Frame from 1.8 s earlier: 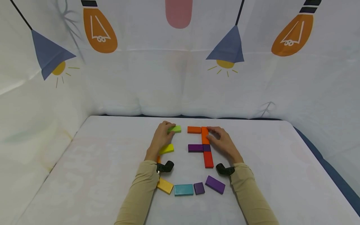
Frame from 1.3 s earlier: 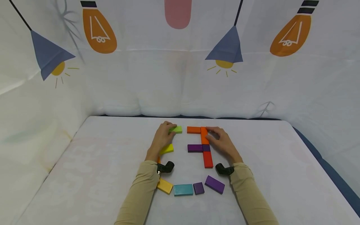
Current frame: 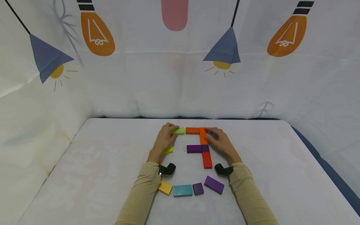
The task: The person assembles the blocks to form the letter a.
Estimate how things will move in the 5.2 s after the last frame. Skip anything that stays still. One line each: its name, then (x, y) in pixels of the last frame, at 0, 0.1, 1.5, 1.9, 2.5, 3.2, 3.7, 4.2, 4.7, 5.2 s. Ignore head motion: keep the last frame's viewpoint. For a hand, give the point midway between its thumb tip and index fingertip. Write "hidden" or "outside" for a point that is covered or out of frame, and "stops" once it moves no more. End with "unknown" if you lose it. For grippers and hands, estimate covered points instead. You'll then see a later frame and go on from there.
left hand: (178, 131) (178, 131) (179, 132) (180, 132) (179, 132) (180, 132) (180, 132) (180, 132) (177, 131) (170, 136)

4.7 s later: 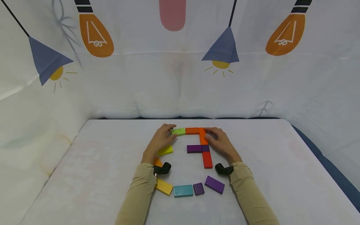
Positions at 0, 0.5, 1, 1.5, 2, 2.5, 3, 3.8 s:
lemon yellow block: (166, 151) (166, 151) (166, 151) (165, 150) (164, 150) (166, 149) (170, 148) (174, 148)
left hand: (176, 132) (170, 137) (169, 148) (168, 151) (167, 151) (168, 150) (173, 148) (176, 148)
right hand: (206, 134) (207, 133) (209, 139) (210, 141) (215, 147) (213, 148) (211, 152) (211, 152)

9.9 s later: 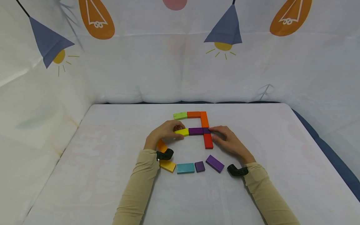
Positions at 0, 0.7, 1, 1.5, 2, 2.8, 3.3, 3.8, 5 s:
left hand: (184, 134) (182, 128) (177, 130) (167, 145) (166, 149) (164, 151) (166, 150) (167, 149) (169, 146)
right hand: (213, 135) (212, 135) (212, 135) (214, 132) (183, 156) (165, 168) (166, 168) (166, 169) (168, 166)

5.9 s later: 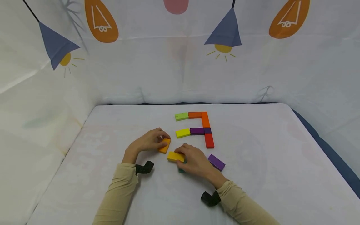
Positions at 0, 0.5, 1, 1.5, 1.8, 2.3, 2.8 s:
light orange block: (165, 146) (166, 145) (169, 144) (171, 144) (172, 143) stops
golden yellow block: (176, 157) (178, 157) (181, 156) stops
left hand: (168, 143) (169, 143) (171, 142) (173, 141) (173, 140) stops
right hand: (175, 160) (177, 160) (180, 158) (182, 157) stops

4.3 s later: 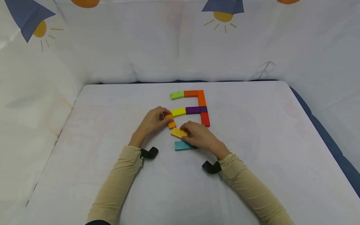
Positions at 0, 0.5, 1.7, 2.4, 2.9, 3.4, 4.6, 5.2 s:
left hand: (171, 117) (172, 117) (171, 117) (171, 117) (171, 117) (171, 118) (181, 136) (180, 138)
right hand: (181, 136) (181, 136) (180, 136) (180, 136) (179, 137) (178, 137) (181, 149) (181, 149)

